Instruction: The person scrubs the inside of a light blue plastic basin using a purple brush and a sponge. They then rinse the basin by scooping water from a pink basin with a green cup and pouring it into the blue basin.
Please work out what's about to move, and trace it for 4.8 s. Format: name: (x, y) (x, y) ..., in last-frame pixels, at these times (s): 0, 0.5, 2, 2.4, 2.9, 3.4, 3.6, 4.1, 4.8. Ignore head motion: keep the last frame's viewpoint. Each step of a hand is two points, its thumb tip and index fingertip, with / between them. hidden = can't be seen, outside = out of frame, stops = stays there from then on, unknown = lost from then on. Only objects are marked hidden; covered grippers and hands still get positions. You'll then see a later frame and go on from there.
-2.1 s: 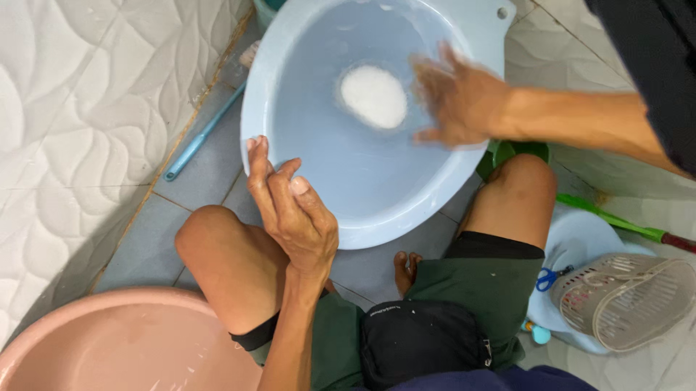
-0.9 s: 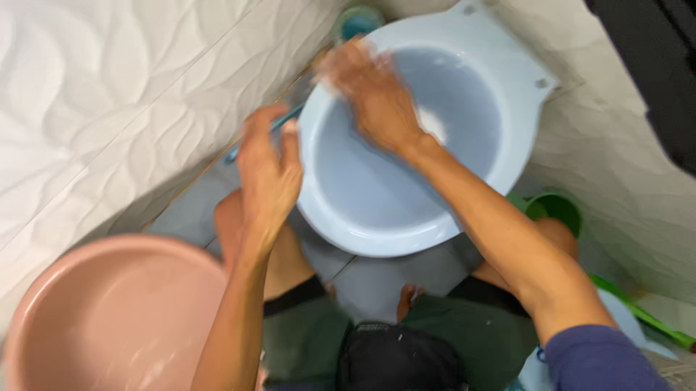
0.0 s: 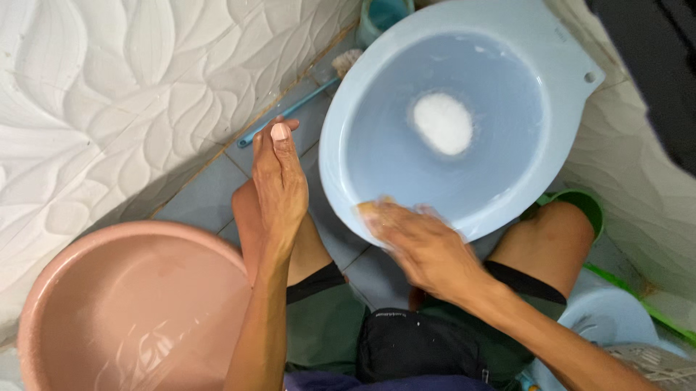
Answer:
yellow-brown sponge: (375, 213) (393, 204) (586, 140) (568, 151) (552, 174) (483, 223) (509, 191) (589, 91) (510, 6)
left hand: (279, 126)/(287, 115) (312, 151)/(321, 123) (535, 212)/(533, 185) (521, 211)/(525, 181) (512, 198)/(522, 185) (517, 187)/(526, 181) (536, 180)/(532, 172) (560, 174)/(546, 173) (457, 130)/(456, 98)
right hand: (387, 245)/(366, 218) (374, 225)/(393, 185) (573, 168)/(605, 141) (568, 165)/(554, 155) (555, 185)/(559, 169) (501, 225)/(475, 203) (488, 172)/(457, 165) (579, 107)/(569, 103) (495, 28)/outside

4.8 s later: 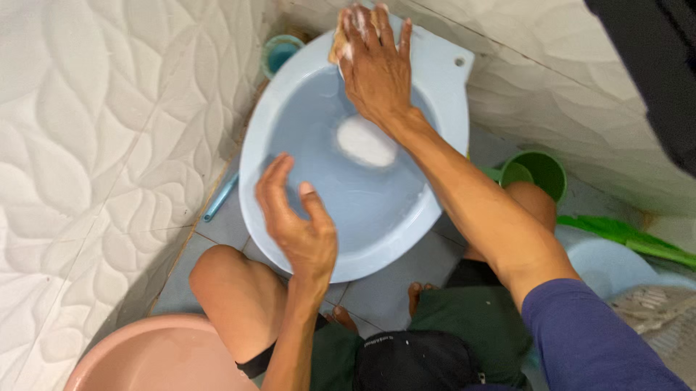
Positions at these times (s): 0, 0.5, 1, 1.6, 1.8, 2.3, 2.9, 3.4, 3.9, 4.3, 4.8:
yellow-brown sponge: (344, 39) (253, 162) (331, 155) (479, 112) (452, 123) (276, 240) outside outside outside (112, 332) (240, 177)
green plastic dipper cup: (533, 177) (533, 177) (533, 177) (533, 177) (552, 189) (378, 212) outside outside outside (1, 331) (74, 141)
left hand: (302, 185)/(287, 160) (218, 197)/(218, 179) (347, 153)/(350, 137) (470, 101)/(474, 110) (442, 112)/(448, 120) (254, 247)/(269, 231) outside outside outside (114, 341)/(89, 340) (229, 188)/(229, 160)
right hand: (341, 62)/(338, 18) (273, 149)/(248, 136) (355, 156)/(340, 145) (501, 184)/(491, 191) (507, 172)/(493, 175) (392, 266)/(385, 255) outside (131, 377)/(129, 366) outside (143, 303)/(149, 291) (190, 164)/(207, 165)

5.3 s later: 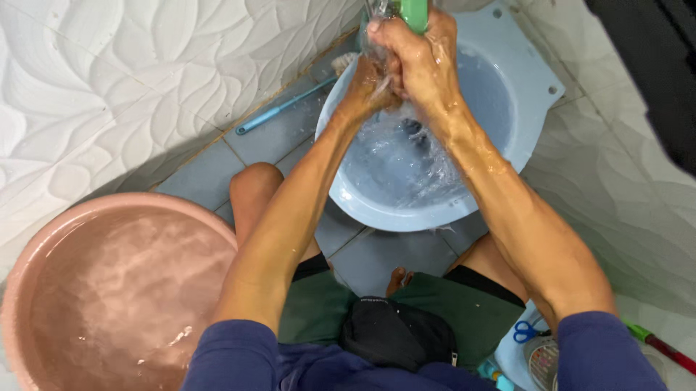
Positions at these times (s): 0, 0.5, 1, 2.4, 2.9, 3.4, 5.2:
yellow-brown sponge: (386, 92) (403, 105) (469, 106) (482, 54) (496, 56) (421, 35) (496, 92)
green plastic dipper cup: (409, 11) (423, 14) (522, 36) (611, 59) (583, 61) (555, 51) hidden
left hand: (404, 58)/(408, 64) (417, 86)/(417, 92) (481, 77)/(481, 90) (496, 28)/(492, 32) (508, 29)/(500, 35) outside/(413, 11) (489, 81)/(489, 67)
right hand: (381, 27)/(392, 49) (406, 41)/(409, 54) (489, 37)/(494, 48) (636, 79)/(620, 90) (628, 92)/(616, 92) (582, 25)/(596, 45) (487, 59)/(496, 50)

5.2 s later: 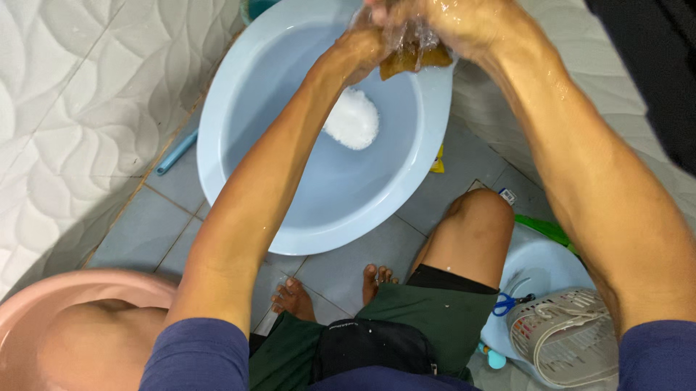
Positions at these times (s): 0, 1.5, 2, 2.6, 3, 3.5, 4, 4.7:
yellow-brown sponge: (415, 58) (191, 227) (202, 226) (186, 213) (224, 203) hidden hidden hidden
green plastic dipper cup: hidden (16, 262) (71, 316) (11, 309) (109, 181) (291, 100) (306, 127) (339, 157)
left hand: (404, 47)/(402, 31) (148, 223)/(162, 211) (173, 244)/(187, 230) (161, 230)/(172, 216) (185, 190)/(187, 173) (263, 176)/(266, 149) (287, 201)/(281, 182) (320, 235)/(316, 222)
right hand: (373, 30)/(378, 18) (98, 267)/(122, 239) (126, 287)/(124, 284) (86, 315)/(103, 299) (182, 229)/(210, 222) (333, 169)/(355, 159) (352, 197)/(375, 177) (382, 225)/(408, 214)

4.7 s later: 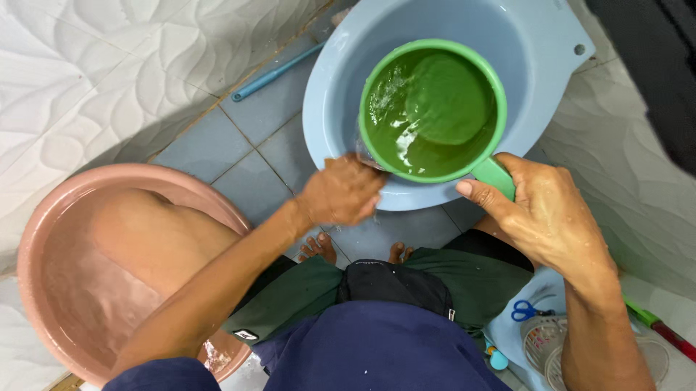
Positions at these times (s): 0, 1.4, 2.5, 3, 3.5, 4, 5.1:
yellow-brown sponge: hidden hidden (304, 67) (316, 113) (334, 145) (315, 119) (313, 179)
green plastic dipper cup: (433, 111) (670, 100) outside outside (324, 25) (287, 8) (178, 76)
left hand: (374, 192)/(371, 180) (458, 33)/(432, 59) (281, 21)/(291, 62) (308, 89)/(311, 84) (331, 104)/(337, 106) (298, 99)/(296, 96) (179, 141)/(191, 134)
right hand: (461, 183)/(481, 183) (659, 181)/(639, 180) (485, 30)/outside (286, 60)/(301, 37) (291, 127)/(298, 119) (306, 54)/(310, 43) (223, 125)/(241, 148)

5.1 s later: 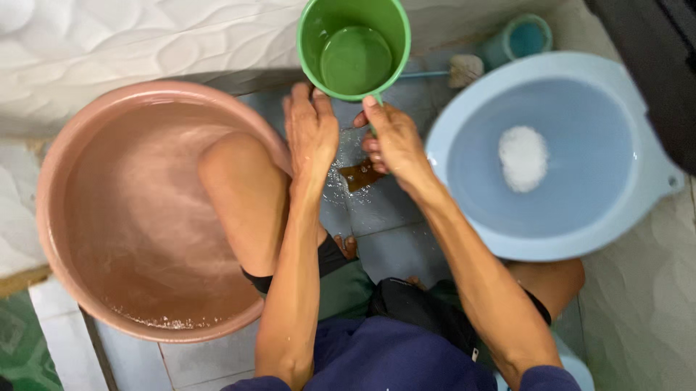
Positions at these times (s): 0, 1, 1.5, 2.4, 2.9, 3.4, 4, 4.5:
green plastic dipper cup: (353, 43) (151, 150) (163, 125) (519, 54) (568, 92) (544, 72) (337, 51) (315, 59)
left hand: (314, 95)/(319, 94) (170, 187)/(176, 188) (124, 130)/(147, 136) (467, 58)/(452, 51) (568, 57)/(514, 15) (527, 25)/(484, 13) (311, 49)/(277, 47) (287, 63)/(257, 68)
right hand: (367, 100)/(359, 126) (223, 160)/(211, 144) (229, 158)/(237, 163) (510, 131)/(501, 154) (541, 129)/(530, 129) (522, 135)/(532, 163) (383, 90)/(385, 81) (352, 87)/(366, 65)

